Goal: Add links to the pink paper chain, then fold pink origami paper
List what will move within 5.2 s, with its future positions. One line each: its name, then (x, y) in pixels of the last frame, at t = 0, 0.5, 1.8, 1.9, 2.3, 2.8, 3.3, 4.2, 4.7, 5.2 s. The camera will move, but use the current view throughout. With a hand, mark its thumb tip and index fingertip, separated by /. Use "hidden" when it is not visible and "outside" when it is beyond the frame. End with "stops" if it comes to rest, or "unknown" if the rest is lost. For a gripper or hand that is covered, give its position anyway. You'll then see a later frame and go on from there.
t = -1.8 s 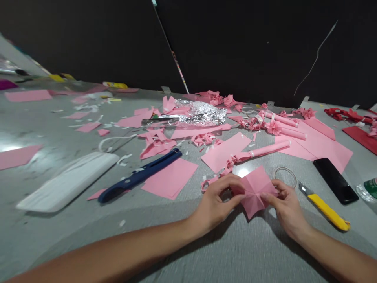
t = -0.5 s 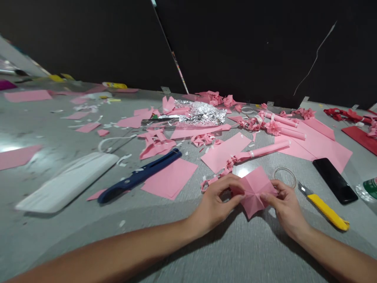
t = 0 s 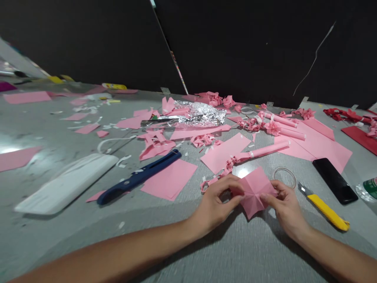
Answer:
pink origami paper: (256, 193) (256, 193) (255, 196) (256, 198) (256, 198) (257, 198) (257, 200) (252, 203) stops
left hand: (244, 194)/(244, 197) (244, 194)/(244, 197) (250, 207)/(247, 200) (252, 210)/(248, 200) (252, 216)/(251, 197) (248, 214)/(251, 209) (245, 213)/(253, 217) (248, 204)/(251, 204) (254, 203)/(253, 205) (252, 203)/(251, 201)
right hand: (260, 194)/(261, 188) (260, 193)/(260, 187) (258, 198)/(259, 178) (258, 201)/(258, 180) (262, 203)/(256, 188) (264, 199)/(258, 190) (261, 203)/(255, 190) (256, 205)/(251, 208) (255, 201)/(253, 204) (255, 200)/(258, 201)

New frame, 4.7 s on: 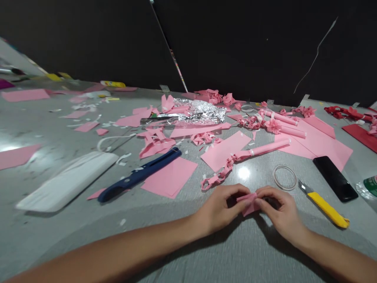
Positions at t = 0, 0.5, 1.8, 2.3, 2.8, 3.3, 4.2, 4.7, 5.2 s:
pink origami paper: (249, 203) (251, 202) (252, 201) (253, 196) (254, 193) (254, 194) (250, 201) (253, 192) (255, 192)
left hand: (254, 201)/(253, 203) (252, 201)/(252, 199) (251, 197)/(248, 194) (251, 199)/(246, 189) (250, 198)/(250, 192) (252, 201)/(250, 176) (245, 185)/(241, 170) (247, 189)/(242, 172) (245, 189)/(239, 184)
right hand: (255, 199)/(253, 202) (256, 198)/(258, 199) (260, 199)/(254, 188) (258, 199)/(254, 186) (259, 198)/(256, 187) (259, 197)/(260, 179) (256, 200)/(259, 169) (262, 191)/(264, 169) (265, 188)/(264, 170)

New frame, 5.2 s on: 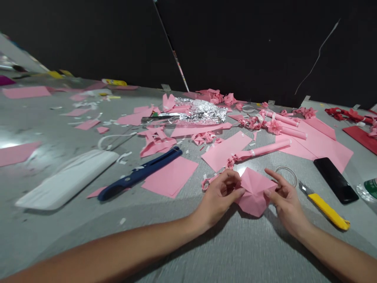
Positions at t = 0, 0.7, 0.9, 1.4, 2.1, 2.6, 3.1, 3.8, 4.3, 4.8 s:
left hand: (246, 190)/(239, 184) (251, 202)/(247, 195) (250, 197)/(246, 197) (249, 198)/(248, 195) (248, 201)/(250, 194) (248, 202)/(252, 201) (247, 207)/(253, 206) (249, 202)/(248, 200) (248, 202)/(246, 199) (247, 204)/(251, 204)
right hand: (265, 189)/(265, 171) (266, 186)/(271, 173) (264, 189)/(272, 190) (265, 193)/(265, 189) (262, 195)/(260, 191) (256, 210)/(252, 205) (259, 206)/(256, 214) (261, 210)/(258, 203) (270, 196)/(272, 177) (262, 197)/(264, 174)

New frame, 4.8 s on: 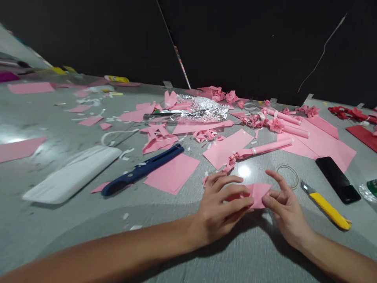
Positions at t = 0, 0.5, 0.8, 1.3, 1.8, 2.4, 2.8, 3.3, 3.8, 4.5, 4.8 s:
left hand: (249, 202)/(253, 202) (250, 202)/(252, 196) (251, 202)/(253, 198) (250, 202)/(246, 201) (249, 198)/(246, 200) (248, 199)/(247, 201) (246, 202)/(249, 201) (254, 208)/(251, 173) (252, 198)/(243, 165) (252, 204)/(247, 174) (251, 201)/(244, 179)
right hand: (264, 196)/(266, 173) (264, 200)/(266, 181) (263, 197)/(263, 196) (265, 194)/(265, 190) (264, 195)/(265, 191) (264, 196)/(265, 192) (270, 188)/(269, 173) (271, 187)/(270, 168) (263, 197)/(262, 170) (262, 197)/(260, 181) (263, 210)/(258, 198)

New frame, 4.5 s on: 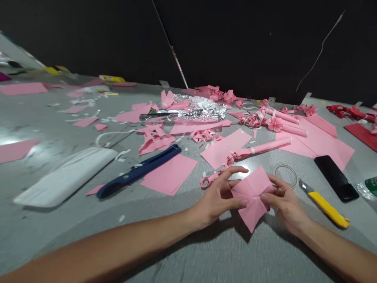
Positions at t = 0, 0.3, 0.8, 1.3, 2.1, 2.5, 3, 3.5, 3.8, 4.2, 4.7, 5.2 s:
pink origami paper: (253, 197) (256, 199) (258, 197) (259, 200) (260, 203) (259, 200) (259, 197) (258, 201) (258, 197) (259, 196) (259, 193) (261, 191)
left hand: (250, 204)/(245, 174) (249, 201)/(242, 179) (248, 205)/(252, 197) (247, 205)/(252, 205) (246, 206)/(250, 209) (245, 205)/(249, 209) (245, 204)/(250, 208) (248, 203)/(251, 204) (247, 199)/(250, 199) (246, 201)/(249, 204) (243, 196)/(246, 199) (243, 193)/(244, 197)
right hand: (260, 197)/(258, 181) (261, 210)/(256, 198) (262, 199)/(257, 192) (260, 204)/(259, 201) (259, 205)/(257, 200) (258, 202)/(257, 196) (259, 205)/(256, 194) (261, 199)/(258, 197) (261, 198)/(258, 197) (264, 192)/(260, 187) (265, 193)/(261, 185) (268, 194)/(271, 173)

